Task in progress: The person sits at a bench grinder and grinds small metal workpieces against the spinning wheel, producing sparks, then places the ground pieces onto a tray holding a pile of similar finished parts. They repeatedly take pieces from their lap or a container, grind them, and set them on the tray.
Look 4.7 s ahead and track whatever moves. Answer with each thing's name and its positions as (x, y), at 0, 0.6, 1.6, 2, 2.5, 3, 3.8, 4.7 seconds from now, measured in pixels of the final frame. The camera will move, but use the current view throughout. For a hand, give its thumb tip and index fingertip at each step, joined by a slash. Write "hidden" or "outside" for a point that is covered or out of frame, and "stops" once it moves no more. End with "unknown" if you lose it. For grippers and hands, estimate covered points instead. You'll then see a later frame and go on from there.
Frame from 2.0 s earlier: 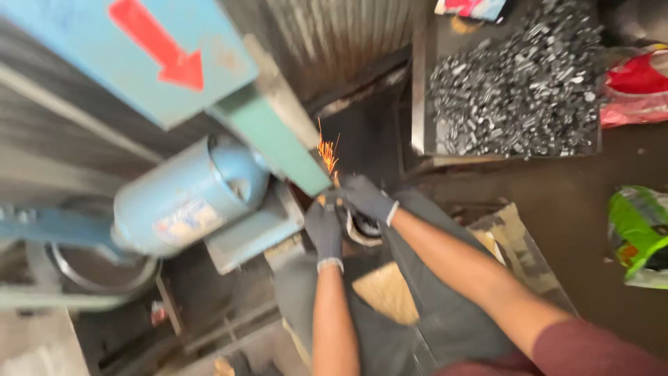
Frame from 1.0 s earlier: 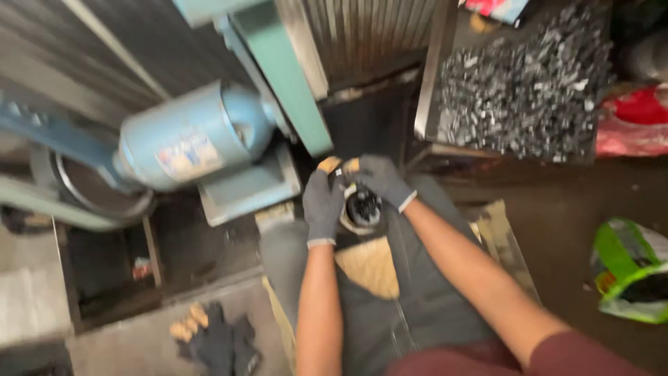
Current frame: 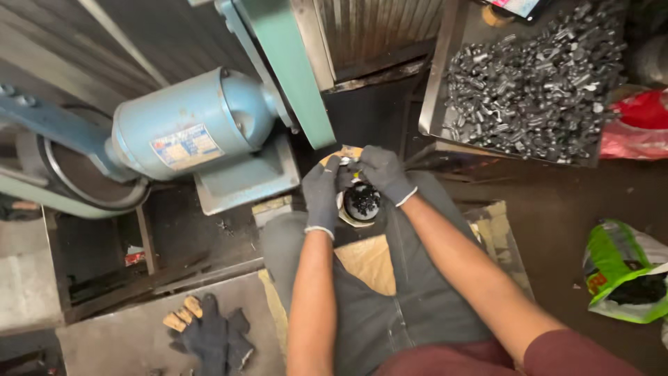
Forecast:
small metal workpiece: hidden hidden hidden hidden hidden (367, 171) (332, 160) (340, 144)
left hand: (334, 162)/(338, 161) (329, 165)/(328, 173) (339, 166)/(337, 163) (372, 190)/(369, 182) (379, 187)/(377, 178) (366, 183)/(366, 176) (332, 173)/(335, 173) (341, 155)/(339, 163)
right hand: (352, 160)/(350, 148) (344, 163)/(345, 171) (368, 152)/(364, 145) (453, 119)/(474, 106) (440, 104)/(439, 98) (372, 174)/(368, 157) (337, 172)/(333, 166) (351, 158)/(349, 163)

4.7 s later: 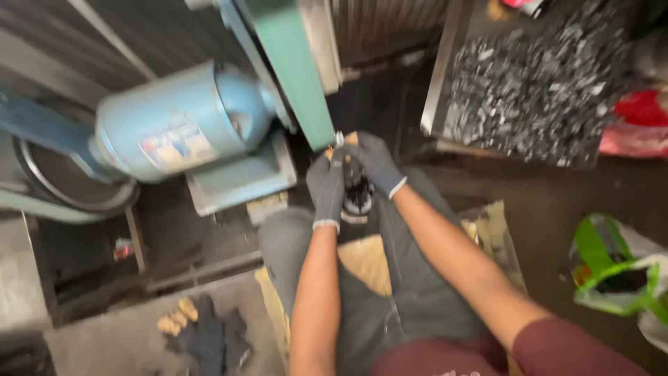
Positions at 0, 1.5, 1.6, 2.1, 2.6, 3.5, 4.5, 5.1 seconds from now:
small metal workpiece: (339, 141) (338, 159) (336, 159) (336, 152) (341, 148) hidden hidden hidden
small metal workpiece: hidden hidden hidden hidden hidden hidden (370, 181) (342, 155)
left hand: (340, 153)/(338, 161) (334, 166)/(331, 152) (334, 167)/(325, 155) (327, 157)/(334, 153) (337, 153)/(337, 158) (377, 189)/(373, 183) (367, 185)/(369, 171) (345, 171)/(342, 164)
right hand: (350, 156)/(348, 161) (345, 159)/(338, 154) (344, 159)/(341, 159) (337, 158)/(336, 153) (356, 147)/(354, 151) (458, 115)/(466, 112) (379, 166)/(362, 154) (349, 167)/(341, 156)

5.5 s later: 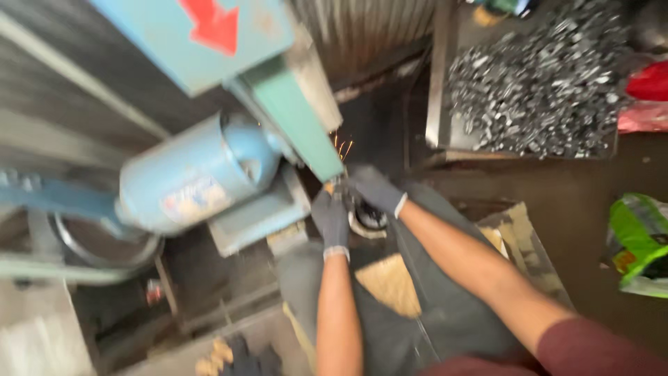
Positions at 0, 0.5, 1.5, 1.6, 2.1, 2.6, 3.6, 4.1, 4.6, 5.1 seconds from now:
small metal workpiece: (340, 183) (344, 174) (337, 177) (339, 177) (353, 178) (338, 177) (354, 179) hidden hidden hidden
left hand: (339, 188)/(343, 189) (345, 188)/(345, 182) (341, 184)/(343, 177) (339, 183)/(343, 184) (342, 189)/(343, 179) (334, 186)/(333, 196) (347, 190)/(342, 185) (391, 202)/(388, 198) (383, 200)/(381, 175) (385, 198)/(385, 191)
right hand: (345, 182)/(341, 185) (348, 180)/(343, 172) (351, 180)/(350, 176) (352, 183)/(351, 179) (358, 179)/(353, 165) (350, 184)/(346, 182) (376, 169)/(373, 159) (466, 124)/(473, 107) (406, 168)/(398, 166) (392, 191)/(387, 176)

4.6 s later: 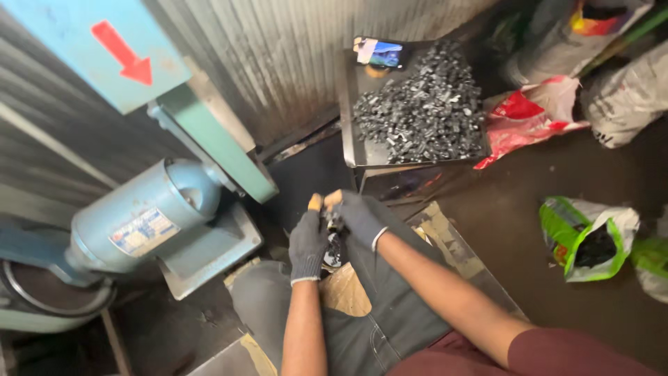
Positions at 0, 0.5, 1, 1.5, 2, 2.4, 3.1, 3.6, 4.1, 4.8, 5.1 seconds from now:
small metal workpiece: (326, 210) (324, 206) (283, 214) (284, 216) (289, 204) (293, 216) (288, 211) (291, 212) (285, 216) (290, 205) hidden
left hand: (322, 222)/(317, 201) (322, 218)/(323, 215) (290, 229)/(283, 236) (287, 228)/(289, 223) (289, 212)/(289, 217) (291, 217)/(282, 216) (284, 214)/(288, 223) (284, 220)/(282, 211) (280, 220)/(286, 235) (287, 215)/(287, 214) (300, 229)/(293, 230)
right hand: (336, 193)/(330, 192) (326, 212)/(321, 200) (298, 220)/(289, 217) (286, 213)/(286, 213) (298, 205)/(293, 203) (299, 215)/(297, 209) (300, 208)/(300, 210) (300, 216)/(291, 204) (293, 214)/(296, 217) (304, 197)/(299, 201) (335, 177)/(331, 167)

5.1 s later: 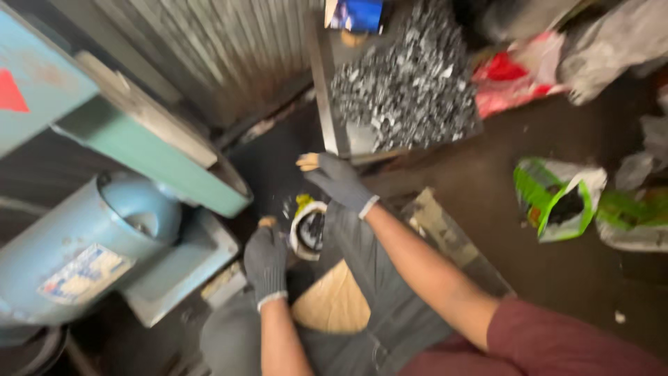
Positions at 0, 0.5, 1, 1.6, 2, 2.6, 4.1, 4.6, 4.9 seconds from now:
small metal workpiece: hidden hidden hidden hidden hidden (269, 211) (271, 215) (255, 209) (267, 199)
left hand: (279, 227)/(271, 228) (315, 221)/(311, 214) (298, 227)/(298, 210) (319, 238)/(308, 227) (314, 225)/(304, 207) (272, 226)/(269, 225) (272, 222)/(261, 213) (256, 218)/(260, 213) (267, 204)/(267, 206)
right hand: (314, 167)/(308, 156) (364, 142)/(355, 135) (316, 192)/(306, 177) (355, 120)/(353, 120) (338, 145)/(340, 128) (277, 225)/(268, 217) (277, 208)/(276, 199) (271, 204)/(271, 205) (279, 201)/(277, 199)

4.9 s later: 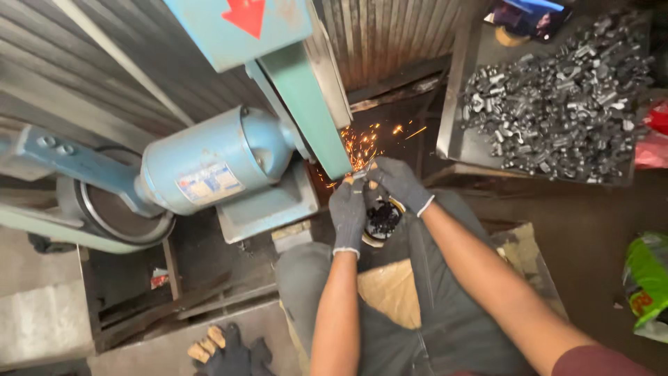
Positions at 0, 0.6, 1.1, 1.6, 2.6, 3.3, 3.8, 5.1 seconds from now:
small metal workpiece: (360, 174) (353, 188) (352, 183) (357, 175) hidden hidden hidden hidden
small metal workpiece: hidden hidden hidden hidden (386, 206) (346, 187) (348, 183) (348, 182)
left hand: (359, 180)/(357, 181) (349, 197)/(344, 191) (349, 188)/(353, 188) (351, 185)/(353, 185) (378, 215)/(377, 204) (348, 196)/(343, 199) (353, 190)/(352, 195) (343, 188)/(345, 195)
right hand: (370, 180)/(368, 178) (361, 186)/(358, 184) (357, 181)/(353, 179) (374, 170)/(367, 171) (390, 205)/(392, 171) (353, 195)/(348, 191) (355, 183)/(356, 182) (360, 187)/(359, 186)

